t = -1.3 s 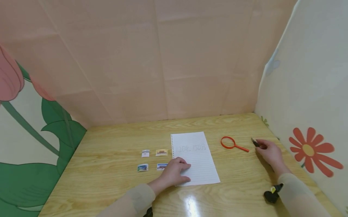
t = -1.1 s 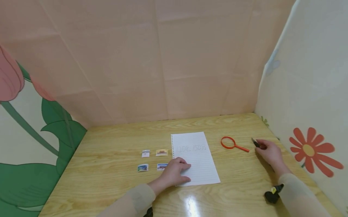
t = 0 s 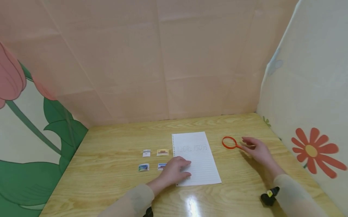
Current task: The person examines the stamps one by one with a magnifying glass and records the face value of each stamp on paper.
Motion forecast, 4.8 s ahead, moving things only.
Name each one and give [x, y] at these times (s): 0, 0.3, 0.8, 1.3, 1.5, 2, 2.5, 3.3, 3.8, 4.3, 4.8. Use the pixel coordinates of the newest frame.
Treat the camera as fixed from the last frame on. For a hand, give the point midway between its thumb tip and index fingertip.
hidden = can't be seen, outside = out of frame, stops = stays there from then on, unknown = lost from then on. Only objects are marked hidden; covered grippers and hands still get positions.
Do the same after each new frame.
red magnifying glass: [234, 145] [234, 145] [234, 144] [235, 144] [234, 146] [229, 146] [203, 144] [159, 153] [153, 153] stops
left hand: [197, 169] [191, 161] [168, 151] [154, 149] [153, 150] [152, 152] stops
right hand: [248, 142] [246, 145] [245, 146] [245, 148] [245, 149] [240, 148] [214, 147] [171, 152] [163, 153] stops

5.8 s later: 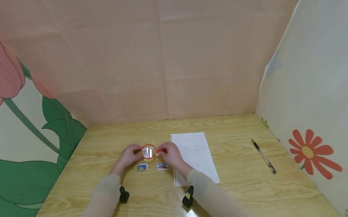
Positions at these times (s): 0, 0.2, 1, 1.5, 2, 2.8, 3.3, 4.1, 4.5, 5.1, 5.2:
red magnifying glass: [153, 151] [161, 149] [205, 140] [225, 142] [231, 143] stops
right hand: [165, 152] [173, 150] [217, 143] [236, 144] [242, 145] [249, 142] [260, 141] [262, 146] stops

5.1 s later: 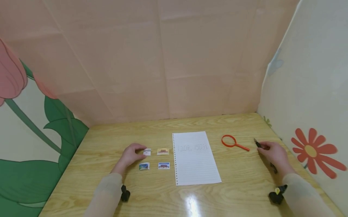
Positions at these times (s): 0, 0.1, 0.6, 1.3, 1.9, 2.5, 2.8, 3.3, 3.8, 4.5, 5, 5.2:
black and clear pen: [266, 156] [266, 156] [265, 155] [238, 160] [221, 159] [212, 147] [205, 150] [199, 150] [196, 153] [193, 151] [197, 155] [197, 157]
left hand: [152, 152] [152, 152] [152, 152] [155, 150] [179, 165] [189, 174] [190, 177] stops
right hand: [265, 147] [266, 147] [265, 144] [237, 148] [217, 152] [206, 148] [198, 151] [194, 155] [192, 158] [191, 155] [194, 160] [193, 162]

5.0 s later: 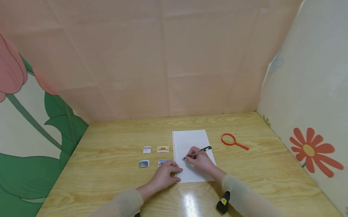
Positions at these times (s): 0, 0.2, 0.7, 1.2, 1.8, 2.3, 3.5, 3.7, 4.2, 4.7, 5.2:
black and clear pen: [197, 153] [197, 155] [194, 153] [196, 152] [199, 150] [198, 151] [198, 149] [199, 149] [203, 149] stops
right hand: [194, 158] [193, 160] [191, 158] [192, 156] [195, 155] [195, 155] [195, 154] [195, 154] [199, 153] stops

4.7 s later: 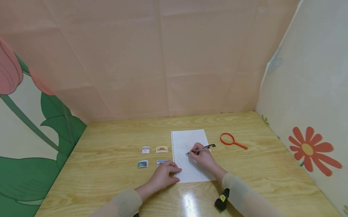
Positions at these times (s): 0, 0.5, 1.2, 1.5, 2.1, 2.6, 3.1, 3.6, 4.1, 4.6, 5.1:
black and clear pen: [201, 149] [202, 148] [202, 151] [202, 151] [203, 153] [202, 151] [202, 154] [211, 151] [222, 151] [233, 158] [242, 158]
right hand: [197, 153] [199, 151] [198, 155] [199, 155] [200, 158] [199, 156] [197, 159] [204, 154] [214, 152] [227, 149] [243, 143]

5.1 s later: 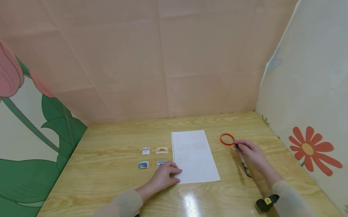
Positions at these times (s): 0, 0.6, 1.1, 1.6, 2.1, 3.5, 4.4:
black and clear pen: [242, 159] [262, 157] [266, 155] stops
left hand: [187, 176] [188, 176] [188, 176] [187, 176] [187, 176] [188, 176] [183, 164]
right hand: [243, 143] [259, 143] [264, 142] [263, 144] [264, 144] [244, 142] [243, 144]

